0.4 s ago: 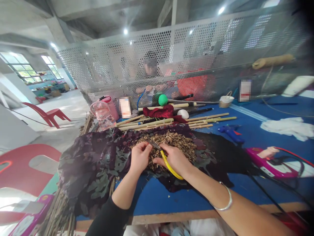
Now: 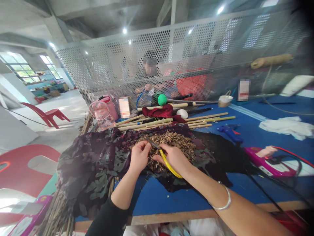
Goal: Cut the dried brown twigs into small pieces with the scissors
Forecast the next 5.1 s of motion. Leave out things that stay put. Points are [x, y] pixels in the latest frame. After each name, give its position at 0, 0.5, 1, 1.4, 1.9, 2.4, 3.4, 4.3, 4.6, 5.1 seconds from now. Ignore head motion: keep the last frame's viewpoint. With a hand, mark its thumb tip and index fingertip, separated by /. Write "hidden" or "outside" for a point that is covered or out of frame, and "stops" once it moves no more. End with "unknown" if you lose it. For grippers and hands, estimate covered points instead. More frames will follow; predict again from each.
yellow and red handled scissors: [160, 151] [161, 151] [160, 151] [160, 152] [171, 142] [167, 144] [161, 150] stops
left hand: [151, 144]/[152, 149] [150, 145]/[153, 145] [149, 145]/[152, 148] [148, 146]/[150, 149] [154, 155]/[155, 154] [156, 160]/[159, 160] [151, 144]/[152, 146] [152, 146]/[153, 149] [148, 145]/[149, 147] [148, 145]/[149, 147]
right hand: [155, 157]/[157, 149] [154, 161]/[158, 146] [153, 160]/[158, 150] [154, 157]/[159, 150] [163, 146]/[164, 141] [160, 150]/[162, 144] [155, 161]/[158, 144] [155, 160]/[157, 149] [153, 161]/[157, 149] [154, 158]/[157, 149]

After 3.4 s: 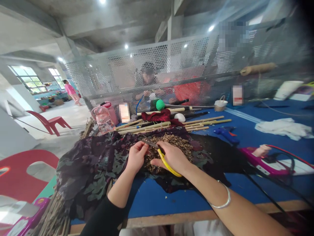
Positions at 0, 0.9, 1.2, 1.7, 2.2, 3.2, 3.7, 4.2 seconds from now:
right hand: [153, 160]/[156, 145] [153, 160]/[155, 150] [151, 161]/[155, 150] [152, 157]/[154, 149] [150, 161]/[154, 149] [151, 159]/[154, 152] [151, 159]/[154, 151] [152, 156]/[155, 156]

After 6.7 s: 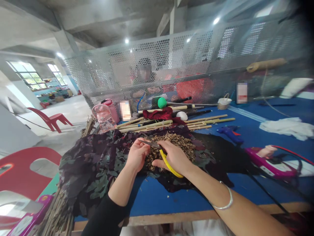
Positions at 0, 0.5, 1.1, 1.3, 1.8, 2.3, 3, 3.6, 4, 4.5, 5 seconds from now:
yellow and red handled scissors: [160, 149] [161, 151] [167, 144] [169, 142] [168, 143] [168, 144] [162, 151] [163, 152] [164, 149] [162, 150] [161, 151]
left hand: [151, 145]/[145, 142] [152, 146]/[144, 145] [145, 147]/[144, 147] [151, 152]/[153, 151] [151, 153]/[153, 154] [147, 143]/[149, 146] [150, 145]/[151, 150] [150, 146]/[149, 153] [149, 143]/[151, 147] [147, 146]/[152, 146] [148, 146]/[150, 151]
right hand: [154, 161]/[156, 145] [154, 160]/[157, 147] [160, 149]/[163, 141] [161, 147]/[164, 140] [161, 149]/[163, 140] [160, 149]/[162, 142] [157, 160]/[158, 147] [157, 157]/[161, 153] [158, 153]/[163, 153] [156, 162]/[159, 148] [154, 160]/[159, 152]

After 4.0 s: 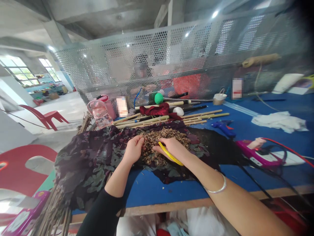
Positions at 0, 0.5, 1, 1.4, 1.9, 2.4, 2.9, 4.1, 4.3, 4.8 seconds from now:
left hand: [145, 138]/[147, 141] [143, 140]/[148, 141] [144, 140]/[146, 145] [145, 140]/[144, 147] [137, 134]/[137, 134] [146, 138]/[145, 138] [147, 137]/[146, 139] [144, 136]/[141, 134] [144, 137]/[141, 134] [141, 135]/[138, 134]
right hand: [153, 147]/[158, 147] [152, 155]/[155, 142] [150, 154]/[155, 146] [150, 152]/[155, 147] [148, 157]/[154, 142] [148, 153]/[155, 141] stops

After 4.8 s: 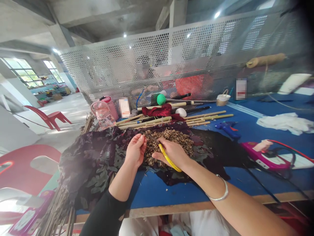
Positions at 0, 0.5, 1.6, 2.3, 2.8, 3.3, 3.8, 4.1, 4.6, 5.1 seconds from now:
yellow and red handled scissors: [159, 145] [160, 144] [159, 145] [159, 145] [160, 146] [167, 141] [165, 142] [166, 140] [172, 135] [168, 139]
left hand: [145, 136]/[141, 136] [145, 136]/[143, 137] [146, 137]/[142, 136] [147, 137]/[142, 138] [148, 140]/[144, 140] [163, 164]/[160, 163] [157, 153]/[155, 156] [146, 141]/[147, 143] [153, 142]/[155, 136] [143, 138]/[145, 139]
right hand: [153, 152]/[157, 143] [153, 149]/[157, 144] [153, 151]/[157, 141] [153, 154]/[158, 144] [155, 151]/[160, 146] [159, 147]/[161, 144] [158, 148]/[159, 141] [158, 146]/[160, 141] [164, 139]/[166, 137] [160, 142]/[162, 139]

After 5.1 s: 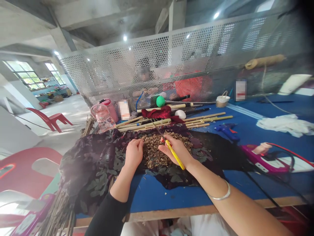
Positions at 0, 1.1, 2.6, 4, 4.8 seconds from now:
yellow and red handled scissors: [167, 142] [160, 150] [163, 146] [161, 146] [159, 147]
left hand: [141, 141]/[144, 142] [147, 143]/[149, 149] [147, 142]/[147, 143] [146, 141]/[144, 138] [146, 142]/[142, 137]
right hand: [158, 146]/[161, 142] [155, 156]/[158, 149] [157, 152]/[158, 144] [154, 154]/[157, 142] [152, 157]/[157, 141]

